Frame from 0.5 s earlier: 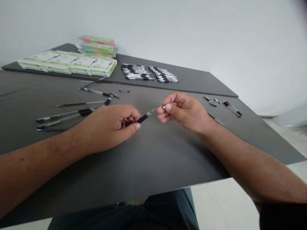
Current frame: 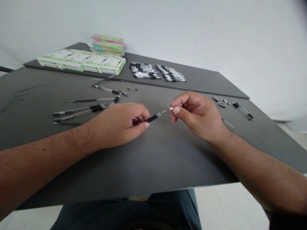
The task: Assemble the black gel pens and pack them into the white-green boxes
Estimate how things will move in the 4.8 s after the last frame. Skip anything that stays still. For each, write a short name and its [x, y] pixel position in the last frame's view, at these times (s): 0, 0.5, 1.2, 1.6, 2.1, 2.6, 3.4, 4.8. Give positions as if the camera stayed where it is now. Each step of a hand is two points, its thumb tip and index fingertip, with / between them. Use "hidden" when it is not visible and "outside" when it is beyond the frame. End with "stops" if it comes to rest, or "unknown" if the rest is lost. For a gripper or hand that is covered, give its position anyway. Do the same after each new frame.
black gel pen: [150, 119] [151, 123] [152, 124] [153, 126] [153, 129] [153, 126] [153, 130] [148, 121]
silver pen tip cone: [171, 109] [164, 118] [166, 120] [166, 122] [164, 128] [164, 125] [164, 130] [162, 118]
left hand: [145, 124]/[144, 125] [146, 127]/[145, 128] [146, 129]/[145, 129] [146, 129]/[147, 130] [147, 131]/[147, 133] [146, 129]/[147, 131] [146, 130]/[147, 133] [145, 124]/[144, 124]
right hand: [169, 111]/[172, 108] [163, 120]/[164, 118] [163, 126]/[164, 124] [163, 128]/[167, 126] [164, 128]/[168, 130] [163, 127]/[166, 130] [164, 126]/[169, 133] [209, 98]/[207, 100]

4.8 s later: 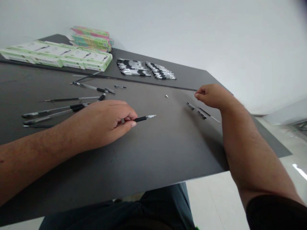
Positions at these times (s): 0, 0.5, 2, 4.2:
black gel pen: [137, 120] [137, 119] [138, 119] [136, 107]
clear pen cap with black clip: [190, 105] [191, 105] [155, 116] [128, 87]
left hand: [133, 123]/[132, 123] [133, 122]/[133, 123] [132, 122]/[133, 123] [138, 114]/[134, 116]
right hand: [197, 95]/[196, 97] [191, 106]/[194, 108] [163, 116]/[161, 114] [142, 135]/[144, 122]

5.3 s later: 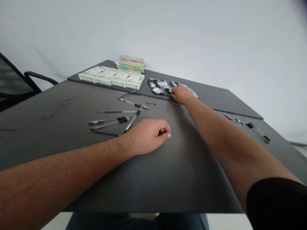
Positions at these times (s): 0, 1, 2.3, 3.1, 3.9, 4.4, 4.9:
silver pen tip cone: [238, 121] hidden hidden hidden [218, 121] [221, 123] [221, 123]
left hand: [167, 135]/[167, 137] [167, 134]/[162, 135] [166, 134]/[161, 136] stops
right hand: [173, 95]/[172, 95] [243, 114]/[239, 111] [218, 112]/[212, 107] [238, 120]/[232, 117] [221, 121]/[216, 118] [231, 119]/[225, 118] [232, 119]/[226, 118]

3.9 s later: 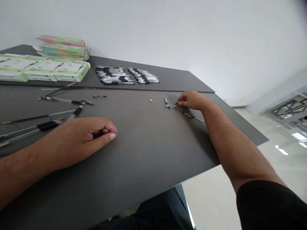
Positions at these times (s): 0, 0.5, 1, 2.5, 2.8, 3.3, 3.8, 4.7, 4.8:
clear pen barrel with black grip: [75, 114] [75, 114] [75, 114] [79, 114] [80, 101] outside outside [110, 125] [111, 126]
black ink refill: [54, 148] [54, 148] [54, 148] [54, 148] [54, 148] [54, 148] [41, 150] [157, 88] [158, 88]
left hand: [113, 135]/[113, 136] [112, 135]/[112, 136] [112, 135]/[112, 135] [80, 120]/[68, 124] [76, 106]/[71, 110] outside/[10, 68] outside [109, 131]/[103, 131] [109, 133]/[106, 133]
right hand: [181, 103]/[178, 102] [188, 100]/[184, 100] [189, 99]/[185, 99] [186, 99]/[186, 99] [186, 98]/[186, 99] [127, 120]/[122, 118] [39, 144]/[42, 146] [131, 93]/[141, 94] [126, 97]/[138, 98]

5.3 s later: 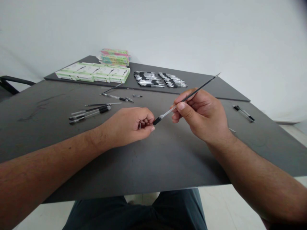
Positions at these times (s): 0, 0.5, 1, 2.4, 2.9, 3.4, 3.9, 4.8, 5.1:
black ink refill: [190, 95] [184, 102] [166, 113] [159, 112] [163, 112] [166, 115] hidden hidden hidden
silver pen tip cone: hidden hidden hidden [206, 109] [192, 100] [172, 113] [166, 119] [165, 120] [164, 123]
right hand: [174, 103]/[176, 103] [166, 113]/[166, 110] [172, 113]/[167, 103] [209, 111]/[206, 111] [190, 102]/[192, 100] [169, 116]/[172, 114] [166, 121]/[166, 120] [163, 121]/[166, 123] [163, 122]/[170, 128]

